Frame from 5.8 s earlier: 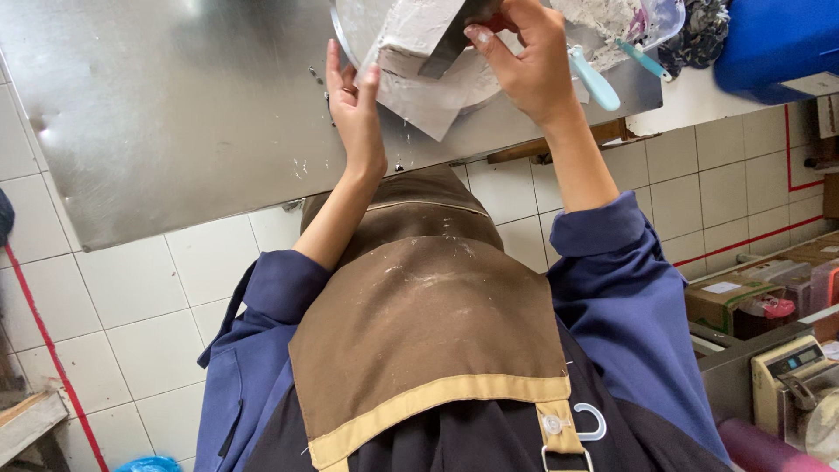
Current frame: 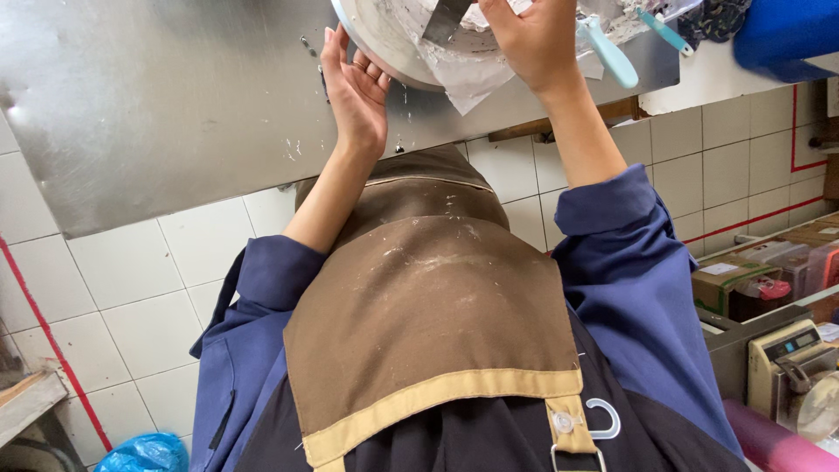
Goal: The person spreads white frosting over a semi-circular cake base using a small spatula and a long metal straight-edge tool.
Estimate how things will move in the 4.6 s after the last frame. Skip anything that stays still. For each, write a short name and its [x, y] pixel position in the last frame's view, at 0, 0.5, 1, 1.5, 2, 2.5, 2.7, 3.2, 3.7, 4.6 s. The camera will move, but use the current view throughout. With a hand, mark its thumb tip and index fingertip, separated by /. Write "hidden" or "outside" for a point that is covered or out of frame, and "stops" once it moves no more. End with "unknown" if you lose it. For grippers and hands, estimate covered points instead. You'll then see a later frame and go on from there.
long metal straight-edge: hidden hidden [455, 30] [466, 40] [455, 41] [454, 42] [452, 45] [470, 41] [223, 72] [252, 56]
semi-circular frosted cake on parchment: [459, 29] [457, 31] [446, 26] [432, 26] [423, 29] [423, 32] [421, 35] outside stops
round metal cake turntable: [430, 16] [429, 18] [431, 22] [432, 22] [427, 26] [429, 28] [430, 32] outside stops
small teal silicone spatula: [649, 20] [649, 20] [649, 20] [649, 20] [649, 20] [649, 20] [649, 20] [649, 20] [649, 20] [622, 1]
left hand: [326, 41]/[350, 15] [324, 40]/[347, 10] [308, 37]/[334, 1] [310, 45]/[357, 21] [308, 45]/[347, 15] [310, 47]/[346, 18] [309, 49]/[343, 20] [350, 75]/[306, 36] [307, 141]/[293, 141] [308, 91]/[274, 73]

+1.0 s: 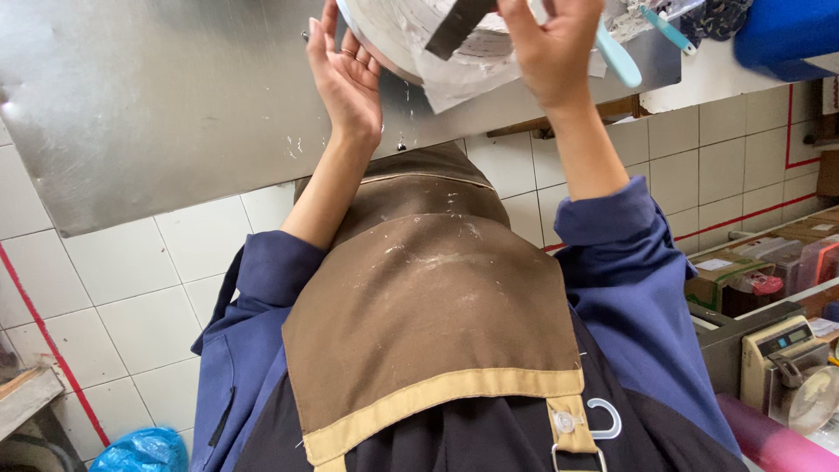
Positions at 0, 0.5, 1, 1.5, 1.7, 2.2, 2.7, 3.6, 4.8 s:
long metal straight-edge: [459, 24] [470, 33] [458, 35] [458, 36] [456, 38] [474, 35] [221, 66] [247, 54] [247, 54]
semi-circular frosted cake on parchment: [448, 20] [434, 20] [425, 22] [425, 25] [423, 29] outside stops
round metal cake turntable: [433, 16] [433, 16] [428, 19] [430, 22] [431, 26] outside stops
small teal silicone spatula: [652, 18] [652, 18] [652, 18] [652, 18] [652, 18] [652, 18] [652, 18] outside outside
left hand: [309, 29]/outside [310, 38]/[358, 14] [309, 38]/[347, 7] [311, 39]/[347, 10] [310, 41]/[344, 13] [352, 68]/[307, 28] [307, 136]/[293, 135] [309, 85]/[274, 66] [560, 42]/[531, 17]
right hand: outside [502, 1]/[507, 5] [484, 5]/[491, 8] [483, 10]/[492, 14] [485, 15]/[489, 18] [499, 25]/[509, 16] [530, 6]/outside [651, 2]/outside [698, 11]/[688, 15]

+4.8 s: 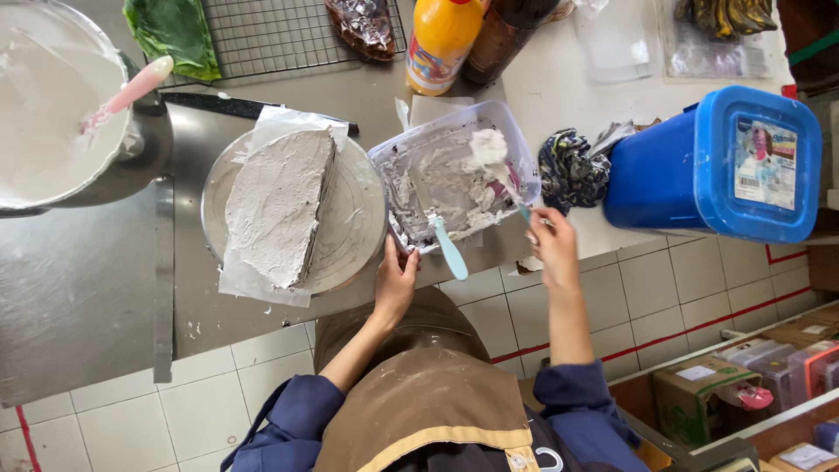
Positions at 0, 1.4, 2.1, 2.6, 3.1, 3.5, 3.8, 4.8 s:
semi-circular frosted cake on parchment: [279, 206] [279, 206] [279, 206] [257, 218] [244, 209] stops
round metal cake turntable: [295, 210] [295, 210] [295, 210] [275, 215] [255, 211] stops
offset spatula with light blue handle: [438, 226] [438, 226] [438, 226] [438, 226] [438, 226] [438, 226] [428, 225] [327, 176]
small teal silicone spatula: [513, 193] [498, 214] [317, 202] [155, 221] [276, 223] [360, 209] [332, 223] [332, 223]
left hand: [416, 252]/[395, 231] [422, 256]/[395, 230] [329, 307]/[334, 294] [222, 294]/[241, 268] [213, 285]/[232, 257] [210, 279]/[230, 254] [207, 277]/[227, 253] [197, 261]/[229, 241]
right hand: [532, 219]/[528, 219] [531, 223]/[526, 224] [409, 212]/[405, 202] [338, 217]/[328, 212] [408, 220]/[405, 217] [463, 221]/[468, 207] [430, 254]/[438, 237] [316, 186]/[329, 174]

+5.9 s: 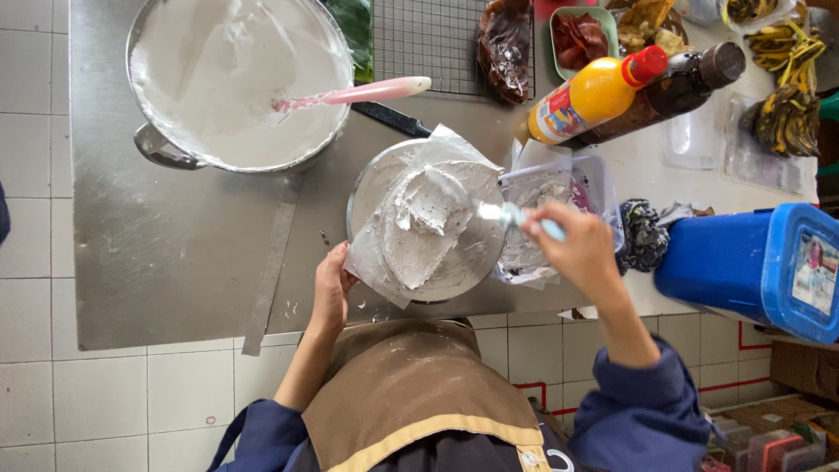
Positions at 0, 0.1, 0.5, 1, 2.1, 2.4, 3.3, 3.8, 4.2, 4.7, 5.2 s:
offset spatula with light blue handle: [509, 215] [504, 188] [472, 216] [477, 233] [472, 238] [509, 234] [486, 267] [500, 244] [501, 242] [508, 231] [492, 235]
right hand: [521, 226]/[527, 221] [515, 195]/[527, 191] [479, 221]/[491, 213] [487, 243]/[496, 229] [485, 247]/[494, 236] [522, 243]/[523, 232] [504, 273]/[507, 264] [512, 256]/[521, 248] [510, 259]/[521, 249] [520, 242]/[527, 238] [504, 248]/[515, 239]

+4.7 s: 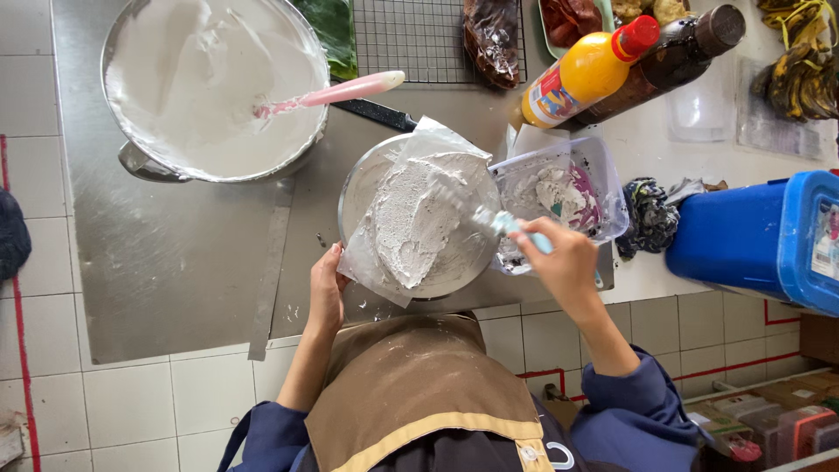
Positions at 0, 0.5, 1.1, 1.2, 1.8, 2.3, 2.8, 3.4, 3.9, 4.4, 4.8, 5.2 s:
offset spatula with light blue handle: [505, 224] [488, 229] [465, 274] [475, 247] [483, 230] [473, 220] [462, 238] [474, 212] [482, 209] [476, 205] [462, 217] [454, 236]
left hand: [334, 249]/[355, 241] [331, 245]/[352, 237] [333, 248]/[355, 241] [332, 248]/[354, 241] [326, 243]/[346, 233] [324, 242]/[344, 231] [323, 237]/[344, 228] [327, 241]/[346, 235] [334, 249]/[353, 253] [343, 255]/[357, 273] [348, 261]/[360, 282] [323, 254]/[357, 245]
right hand: [514, 236]/[521, 232] [498, 243]/[509, 233] [478, 279]/[484, 267] [487, 257]/[497, 248] [490, 249]/[499, 233] [481, 238]/[489, 223] [475, 249]/[479, 233] [482, 229]/[495, 215] [491, 225]/[502, 214] [482, 224]/[494, 213] [473, 232]/[485, 222] [466, 248]/[477, 237]

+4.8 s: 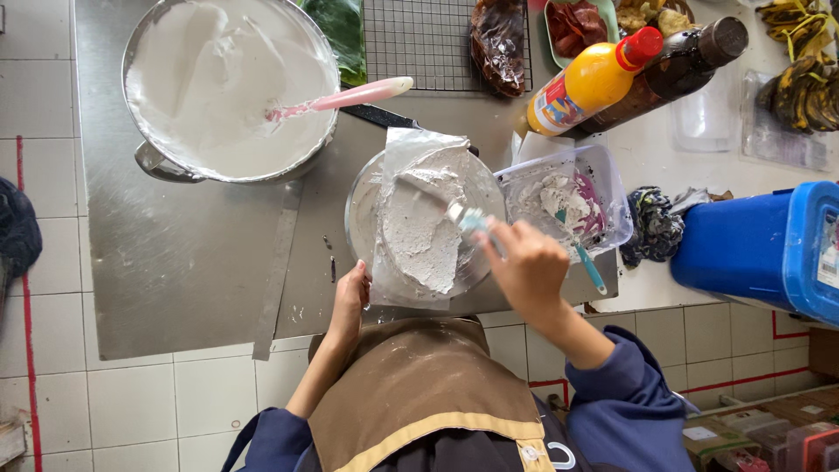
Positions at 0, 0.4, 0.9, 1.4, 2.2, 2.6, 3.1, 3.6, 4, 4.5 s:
offset spatula with light blue handle: [471, 220] [464, 239] [474, 224] [479, 204] [471, 202] [483, 188] [481, 189] [499, 202] [475, 266] [483, 264]
left hand: [358, 264]/[369, 285] [335, 257]/[367, 249] [339, 263]/[372, 263] [355, 270]/[385, 271] [362, 272]/[391, 271] [358, 268]/[387, 268] [350, 261]/[377, 258] [332, 249]/[362, 237] [326, 243]/[351, 223] [324, 246]/[357, 235]
right hand: [482, 235]/[494, 226] [475, 251]/[485, 240] [485, 237]/[498, 227] [485, 220]/[500, 217] [479, 215]/[495, 213] [489, 200]/[504, 196] [489, 201]/[503, 193] [514, 218]/[519, 209] [496, 267]/[500, 254] [501, 268]/[510, 264]

